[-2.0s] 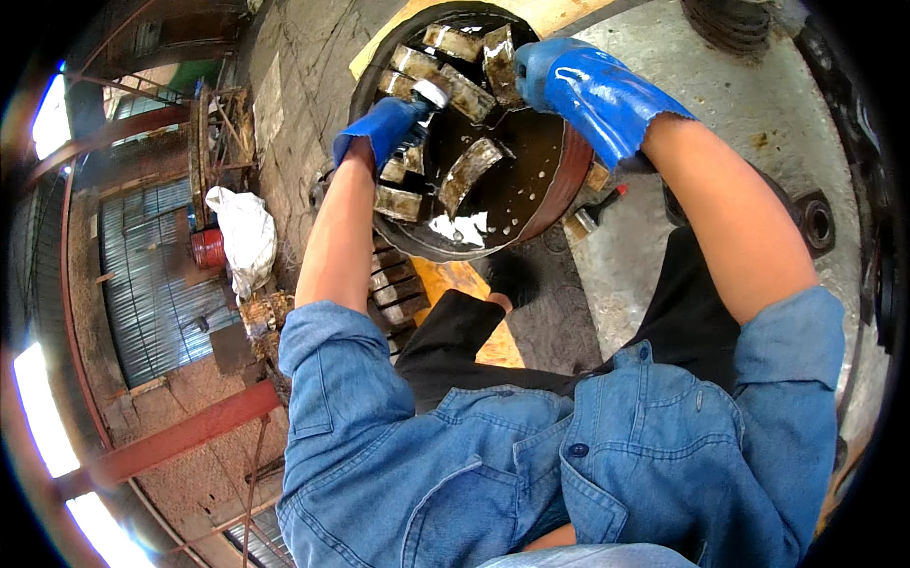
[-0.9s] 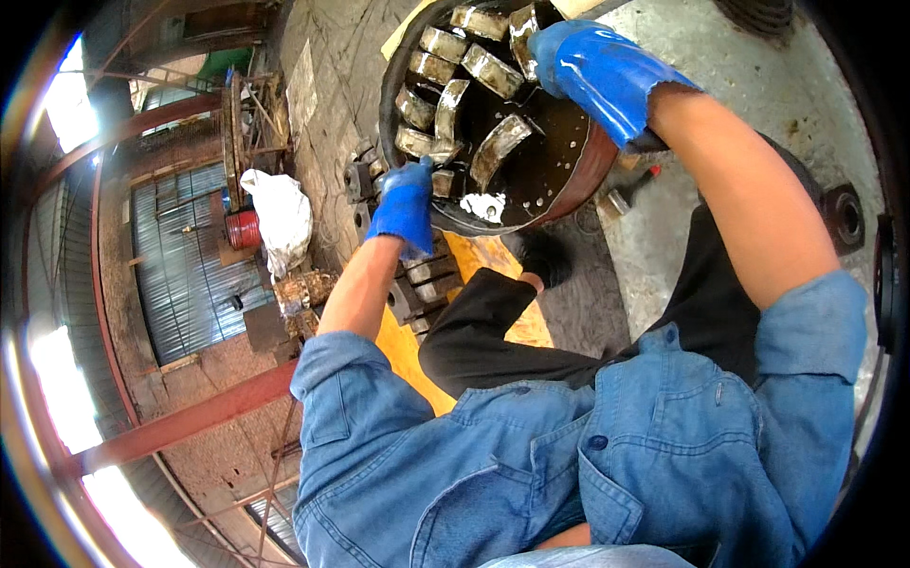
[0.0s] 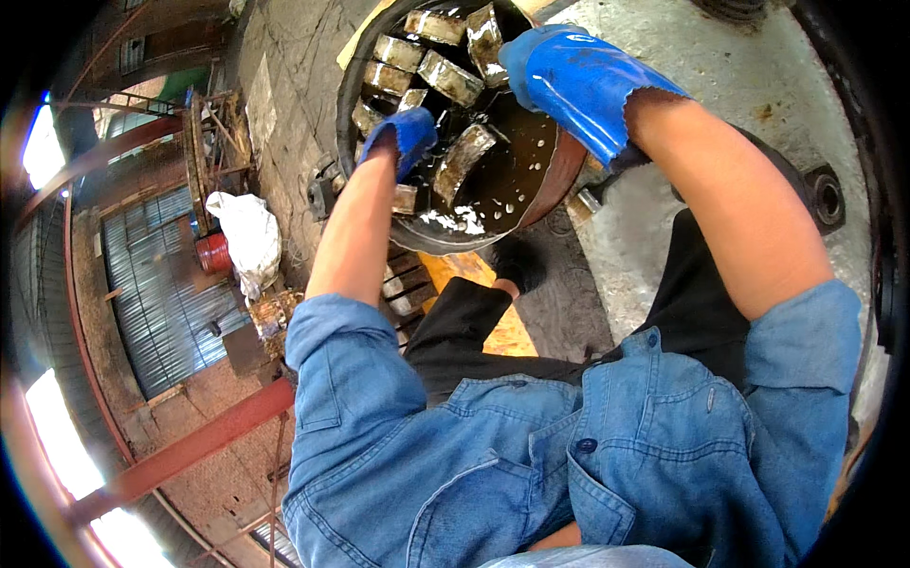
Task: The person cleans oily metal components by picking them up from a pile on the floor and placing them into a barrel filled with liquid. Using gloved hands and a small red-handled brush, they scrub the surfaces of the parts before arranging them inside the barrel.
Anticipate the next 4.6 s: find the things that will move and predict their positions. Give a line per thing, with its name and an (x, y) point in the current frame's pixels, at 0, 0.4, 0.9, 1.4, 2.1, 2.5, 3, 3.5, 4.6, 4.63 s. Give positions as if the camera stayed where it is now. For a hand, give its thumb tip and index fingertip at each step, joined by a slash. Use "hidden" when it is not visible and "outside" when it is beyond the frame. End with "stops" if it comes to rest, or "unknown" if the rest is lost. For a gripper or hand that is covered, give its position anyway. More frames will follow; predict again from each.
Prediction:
small red-handled brush: (398, 112) (387, 87) (398, 128) (395, 162) (389, 180) (385, 174) (395, 185) hidden hidden hidden
left hand: (424, 137)/(426, 135) (378, 111)/(379, 106) (387, 132)/(376, 145) (383, 179)/(383, 174) (398, 205)/(403, 194) (384, 191)/(394, 187) (393, 199)/(401, 194) (368, 199)/(364, 198) (432, 148)/(428, 145) (434, 145)/(430, 144)
right hand: (536, 91)/(530, 77) (540, 100)/(534, 87) (551, 103)/(546, 94) (539, 106)/(533, 95) (528, 111)/(527, 101) (522, 103)/(534, 101) (542, 125)/(539, 114) (543, 116)/(541, 108) (539, 121)/(542, 113) (538, 122)/(541, 114)

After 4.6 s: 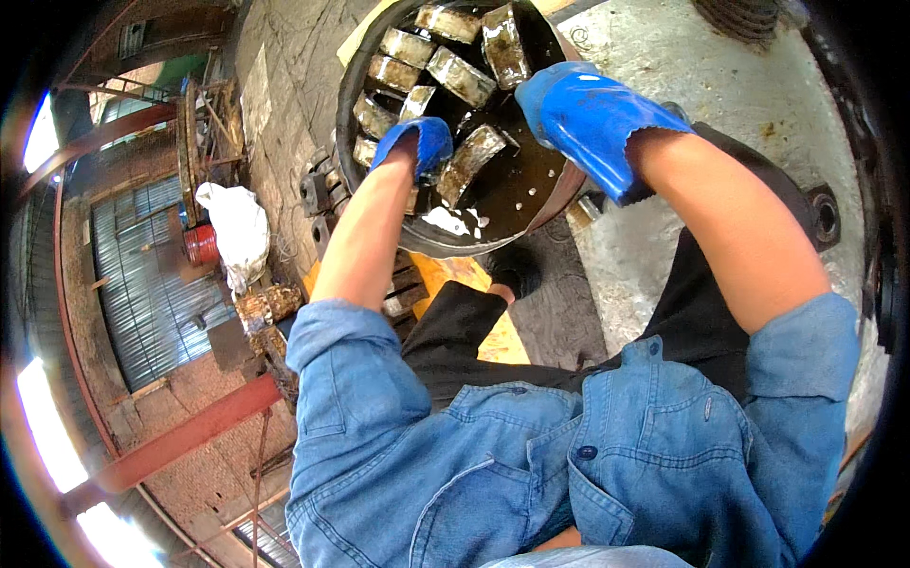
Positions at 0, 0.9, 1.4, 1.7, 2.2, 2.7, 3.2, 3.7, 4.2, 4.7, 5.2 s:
small red-handled brush: hidden (422, 90) (422, 120) (434, 119) (439, 133) (448, 130) (437, 121) (424, 112) (405, 108) (388, 110) (369, 113)
left hand: (437, 145)/(433, 143) (415, 113)/(410, 109) (429, 140)/(437, 134) (437, 136)/(445, 136) (438, 150)/(446, 148) (437, 155)/(445, 149) (452, 127)/(450, 128) (422, 132)/(430, 124) (390, 126)/(391, 120) (390, 187)/(392, 177) (379, 139)/(382, 119)

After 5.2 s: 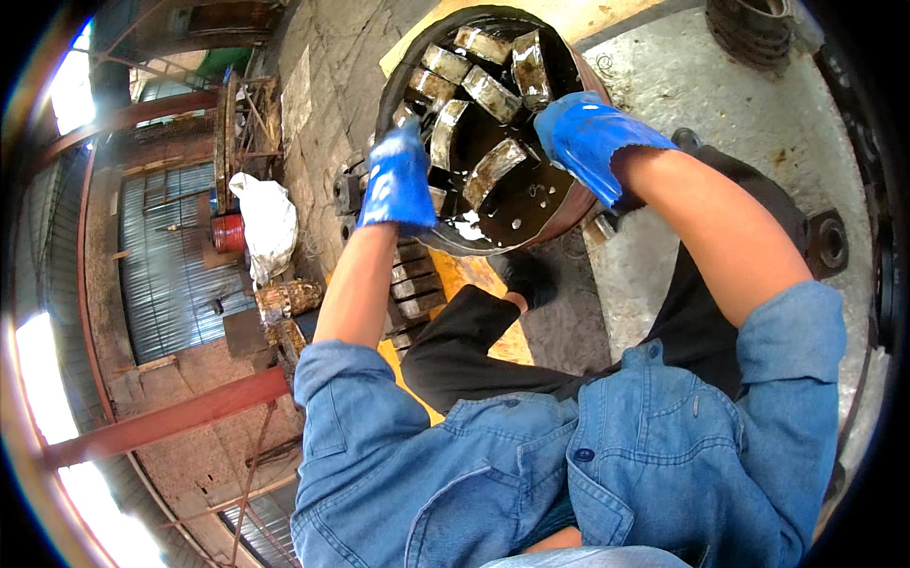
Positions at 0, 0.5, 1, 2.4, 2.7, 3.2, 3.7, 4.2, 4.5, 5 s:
small red-handled brush: (407, 121) (485, 105) hidden hidden hidden (557, 157) (547, 70) (527, 66) (529, 57) (530, 34)
left hand: (414, 144)/(418, 127) (471, 130)/(470, 119) (546, 185)/(547, 171) (523, 182)/(521, 174) (532, 209)/(527, 194) (490, 176)/(482, 161) (483, 184)/(471, 165) stops
right hand: (563, 147)/(557, 139) (566, 153)/(562, 144) (559, 173)/(556, 146) (534, 179)/(537, 171) (543, 195)/(541, 184) (554, 176)/(561, 163) (534, 74)/(546, 69) (510, 65)/(519, 58) (513, 52)/(515, 45) (516, 32)/(514, 23)

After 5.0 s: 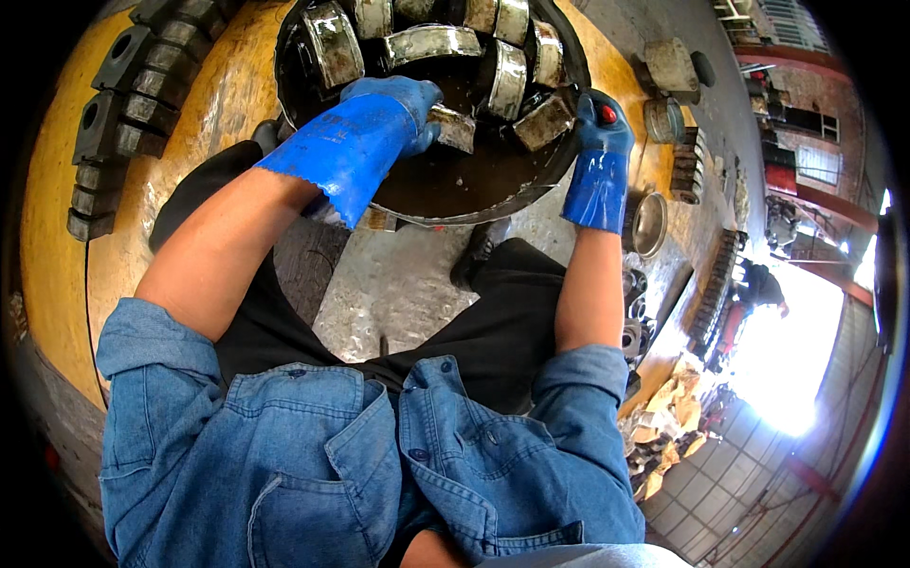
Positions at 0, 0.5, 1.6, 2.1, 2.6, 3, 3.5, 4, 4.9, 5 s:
small red-handled brush: (580, 109) (586, 117) (566, 101) (579, 15) (552, 73) outside (528, 7) (506, 6) (459, 94) (453, 94)
left hand: (433, 130)/(429, 99) (435, 125)/(431, 92) (433, 117)/(429, 86) (437, 109)/(431, 86) (442, 101)/(436, 74) (442, 109)/(437, 88) (448, 108)/(443, 89) (446, 98)/(438, 81) (411, 25)/(393, 22) (413, 26)/(398, 22)
right hand: (580, 98)/(586, 93) (579, 109)/(585, 101) (565, 99)/(564, 92) (579, 12)/(577, 8) (555, 69)/(557, 66) outside outside (507, 0)/outside (462, 95)/(459, 84) (448, 97)/(447, 86)

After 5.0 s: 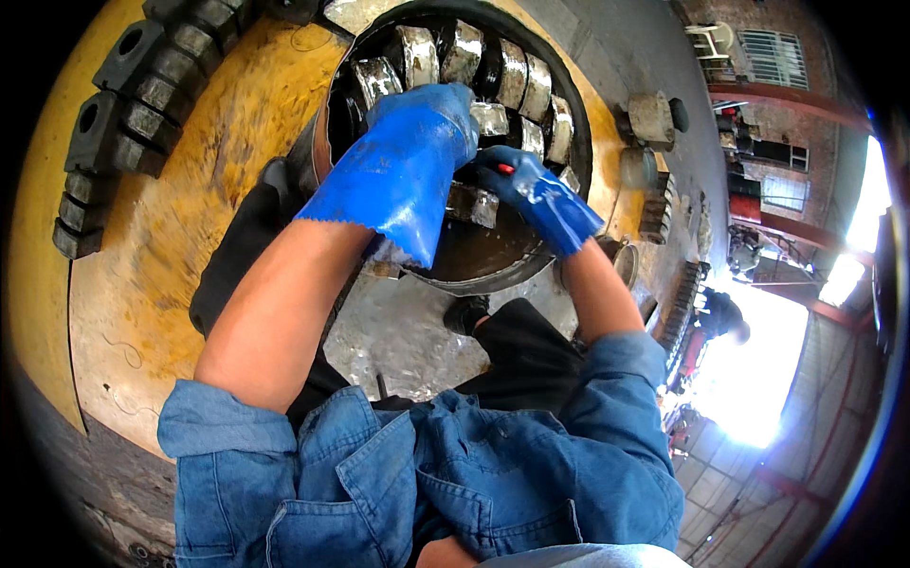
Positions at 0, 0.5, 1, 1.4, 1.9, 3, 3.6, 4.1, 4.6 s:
small red-handled brush: (481, 169) (514, 121) (507, 27) (516, 71) (494, 38) (448, 30) (391, 48) (459, 147) (468, 150)
left hand: (477, 121)/(456, 106) (467, 195)/(468, 176) (482, 212)/(477, 188) (481, 209)/(480, 190) (480, 215)/(489, 194) (494, 231)/(493, 226) (487, 252)/(487, 242) (484, 263)/(486, 251) (477, 265)/(481, 253)
right hand: (477, 173)/(475, 160) (523, 116)/(511, 109) (524, 15)/(516, 15) (519, 54)/(516, 62) (500, 25)/(496, 29) (447, 30)/(441, 23) (414, 61)/(403, 47) (488, 166)/(470, 149) (483, 155)/(471, 149)

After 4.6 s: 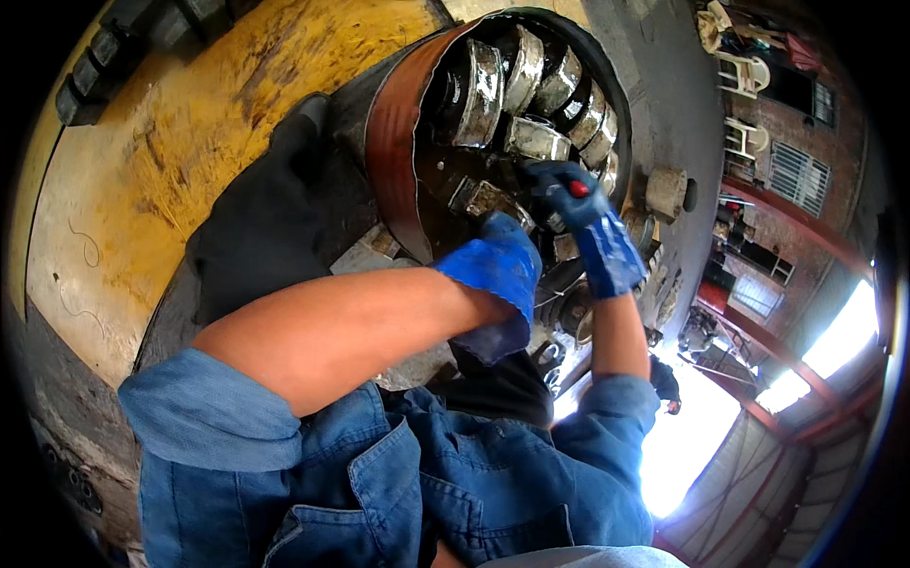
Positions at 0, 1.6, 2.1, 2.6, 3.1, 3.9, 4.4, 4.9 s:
small red-handled brush: (532, 173) (559, 132) (514, 173) (551, 45) (574, 115) (594, 153) (593, 94) (603, 83)
left hand: (498, 283)/(503, 272) (487, 303)/(499, 277) (488, 308)/(498, 280) (492, 291)/(496, 275) (493, 284)/(500, 268) (500, 284)/(504, 271) (492, 281)/(499, 262) (503, 279)/(507, 266)
right hand: (545, 185)/(534, 173) (587, 144)/(576, 125) (542, 200)/(527, 178) (578, 33)/(566, 34) (610, 102)/(594, 96) (616, 146)/(607, 145) (629, 83)/(615, 80) (641, 91)/(630, 87)

